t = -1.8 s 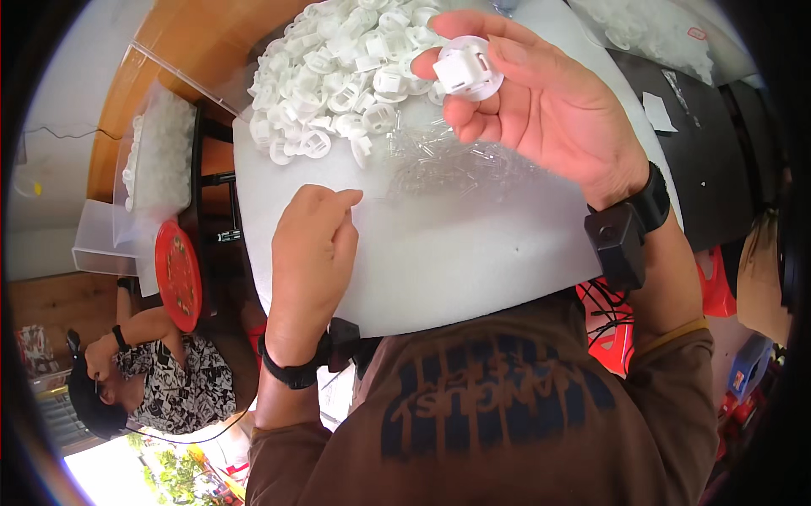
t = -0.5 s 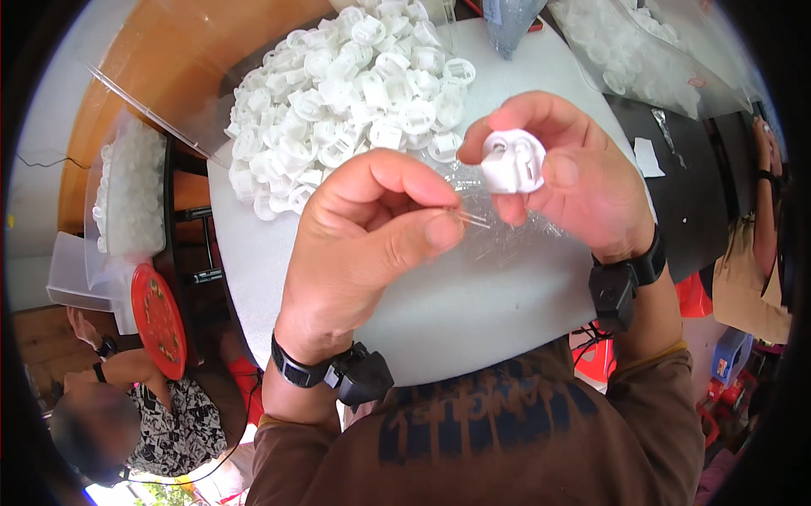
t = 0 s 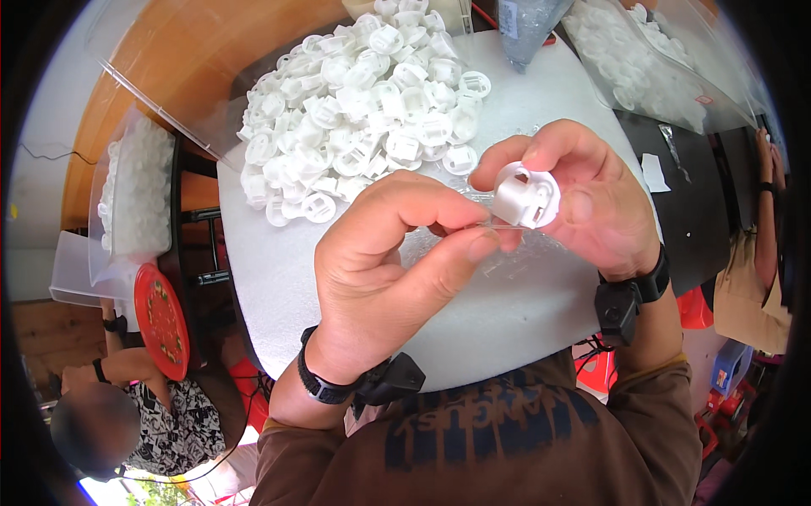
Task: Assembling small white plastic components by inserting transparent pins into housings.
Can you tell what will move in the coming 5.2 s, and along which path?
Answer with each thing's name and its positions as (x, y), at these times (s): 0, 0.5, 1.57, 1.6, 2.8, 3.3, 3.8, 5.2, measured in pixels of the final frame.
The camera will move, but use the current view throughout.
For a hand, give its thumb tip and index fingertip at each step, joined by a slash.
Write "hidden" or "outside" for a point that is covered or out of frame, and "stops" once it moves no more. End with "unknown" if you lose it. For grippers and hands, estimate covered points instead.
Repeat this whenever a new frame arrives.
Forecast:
white plastic housing: (526, 196) (520, 193) (512, 203) (512, 203) (509, 189) (508, 196) (514, 197) (497, 219)
transparent two-legged pin: (499, 226) (499, 231) (490, 233) (490, 236) (496, 219) (499, 223) (489, 224) (480, 232)
left hand: (484, 245)/(472, 218) (486, 254)/(470, 224) (478, 253)/(470, 246) (478, 254)/(471, 249) (469, 232)/(462, 250) (468, 233)/(463, 254) (466, 234)/(455, 215) (466, 245)/(464, 237)
right hand: (578, 200)/(525, 145) (564, 223)/(555, 183) (556, 222)/(552, 190) (555, 222)/(551, 190) (543, 238)/(535, 213) (543, 234)/(519, 172) (539, 246)/(512, 166) (510, 266)/(495, 207)

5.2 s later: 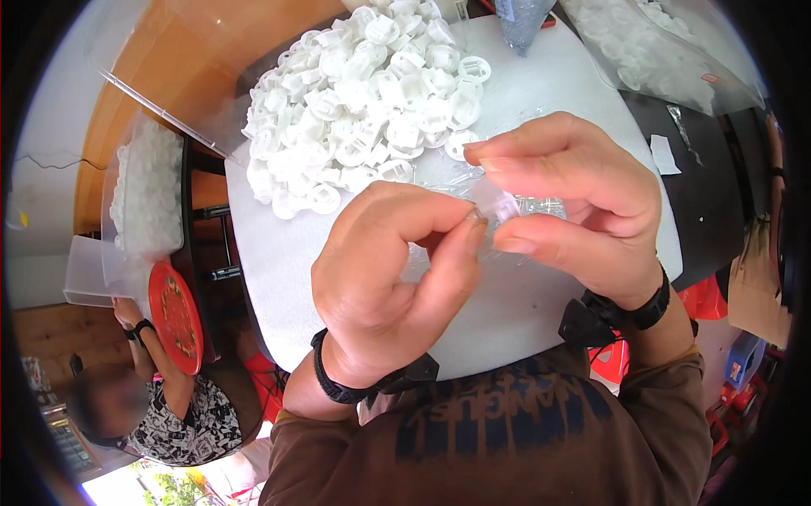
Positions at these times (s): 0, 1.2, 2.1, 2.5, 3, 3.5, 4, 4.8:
white plastic housing: hidden hidden hidden (481, 97) (499, 110) (492, 141) (523, 137) (490, 160)
left hand: (466, 229)/(461, 220) (357, 288)/(350, 274) (427, 289)/(428, 279) (424, 290)/(420, 276) (478, 266)/(479, 257) (485, 267)/(478, 272) (445, 287)/(449, 287) (415, 310)/(429, 297)

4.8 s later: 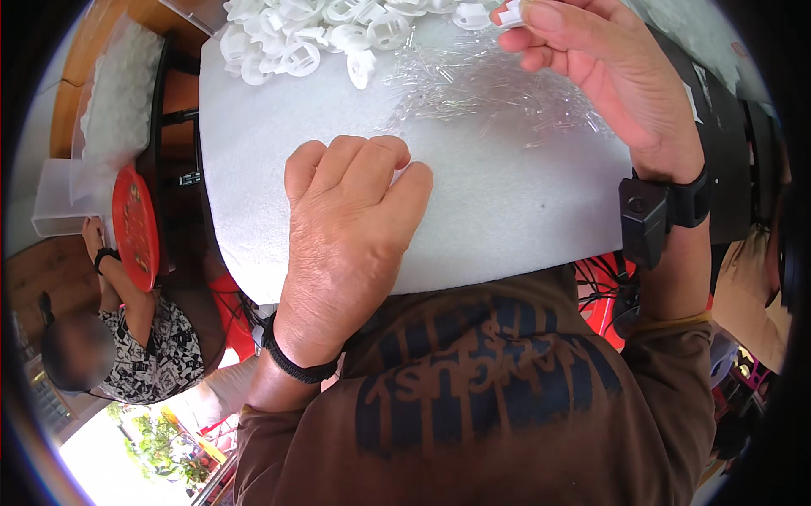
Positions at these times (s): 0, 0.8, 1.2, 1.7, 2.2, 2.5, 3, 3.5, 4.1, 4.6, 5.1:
white plastic housing: (512, 14) (508, 35) (508, 36) (541, 68) (556, 71) (551, 82) (553, 81) (550, 85) (534, 77) (520, 70) (521, 80)
transparent two-legged pin: hidden (404, 130) (373, 133) (494, 112) (520, 100) (522, 95) (515, 90) (504, 93) (493, 96) (493, 96) (483, 108)
left hand: (398, 193)/(417, 175) (388, 142)/(398, 119) (348, 130)/(339, 111) (438, 125)/(428, 87) (451, 97)/(450, 91) (451, 93)/(449, 90) (449, 74)/(453, 95) unknown
right hand: (539, 4)/outside (532, 18)/(496, 10) (542, 24)/(486, 14) (615, 97)/(497, 14) (631, 103)/(499, 13) (631, 102)/(494, 34) (635, 97)/(492, 36) (622, 114)/(494, 39) (581, 132)/(502, 24) (558, 141)/(496, 13) (560, 158)/(497, 28)

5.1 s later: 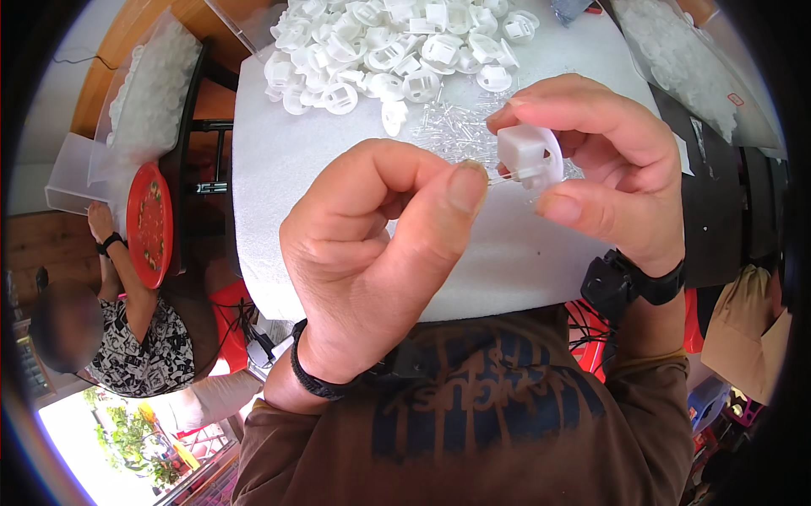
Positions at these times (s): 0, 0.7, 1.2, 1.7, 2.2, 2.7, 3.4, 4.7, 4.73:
white plastic housing: (530, 156) (532, 155) (533, 156) (526, 168) (536, 164) (537, 162) (550, 174) (542, 177) (541, 179)
transparent two-legged pin: (499, 178) (508, 175) (508, 175) (503, 187) (519, 189) (514, 191) (528, 197) (524, 191) (523, 193)
left hand: (456, 170)/(449, 189) (476, 178)/(459, 172) (467, 176)/(457, 181) (470, 193)/(455, 189) (491, 205)/(475, 198) (477, 208)/(469, 188) (494, 215)/(496, 198) stops
right hand: (553, 217)/(516, 112) (555, 213)/(516, 110) (557, 211)/(520, 105) (561, 214)/(504, 114) (585, 205)/(509, 109) (573, 213)/(512, 102) (587, 220)/(524, 114) (606, 199)/(503, 123) (602, 198)/(502, 122)

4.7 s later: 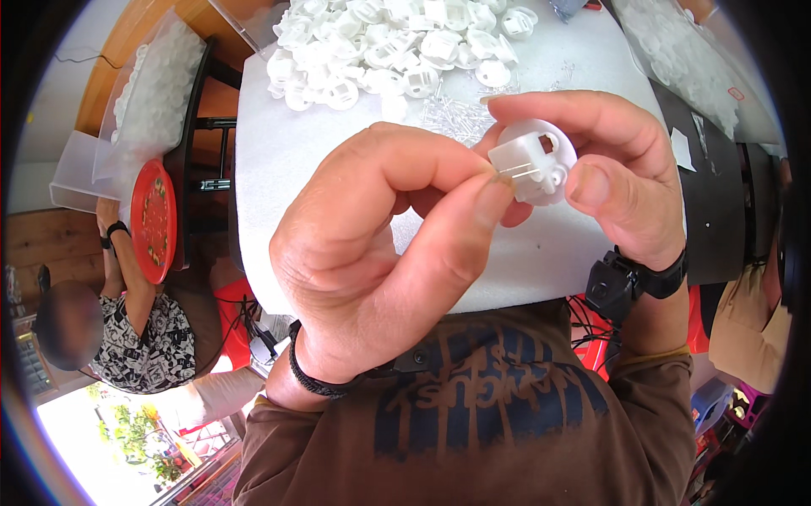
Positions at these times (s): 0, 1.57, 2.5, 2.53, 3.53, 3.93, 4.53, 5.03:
white plastic housing: (532, 162) (534, 161) (531, 143) (533, 142) (528, 149) (552, 141) (552, 143) (543, 132)
transparent two-legged pin: (512, 173) (507, 192) (503, 171) (504, 173) (502, 177) (515, 165) (534, 160) (515, 165)
left hand: (483, 191)/(481, 175) (474, 212)/(478, 193) (472, 189)/(471, 170) (470, 187)/(471, 167) (465, 196)/(466, 179) (480, 187)/(472, 173) (503, 179)/(498, 169) (479, 186)/(484, 169)
right hand: (592, 176)/(494, 109) (587, 199)/(506, 96) (559, 205)/(510, 90) (560, 201)/(511, 88) (568, 194)/(502, 99) (621, 140)/(505, 95) (634, 147)/(509, 99) (590, 185)/(531, 71)

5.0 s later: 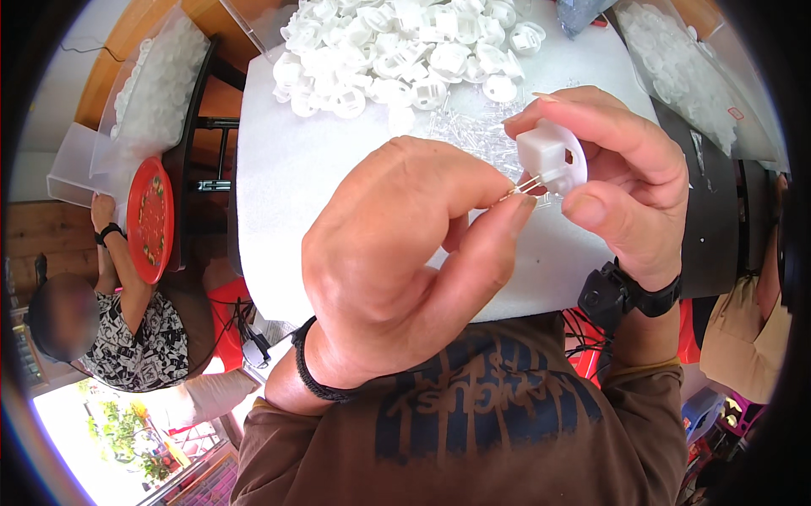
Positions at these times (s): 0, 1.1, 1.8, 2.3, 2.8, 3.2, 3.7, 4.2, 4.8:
white plastic housing: (551, 157) (525, 185) (504, 198) (600, 91) hidden hidden hidden hidden hidden
transparent two-legged pin: (522, 187) (506, 207) (479, 209) hidden hidden hidden hidden hidden hidden
left hand: (486, 205)/(493, 191) (482, 219)/(485, 202) (468, 216)/(459, 200) (384, 248)/(374, 199) (297, 232)/(291, 219) (298, 230)/(292, 219) (295, 224)/(290, 217) (295, 220)/(290, 216) (300, 219)/(295, 215)
right hand: (593, 210)/(542, 95) (547, 242)/(511, 137) (507, 244)/(497, 164) (598, 149)/(609, 76) unknown

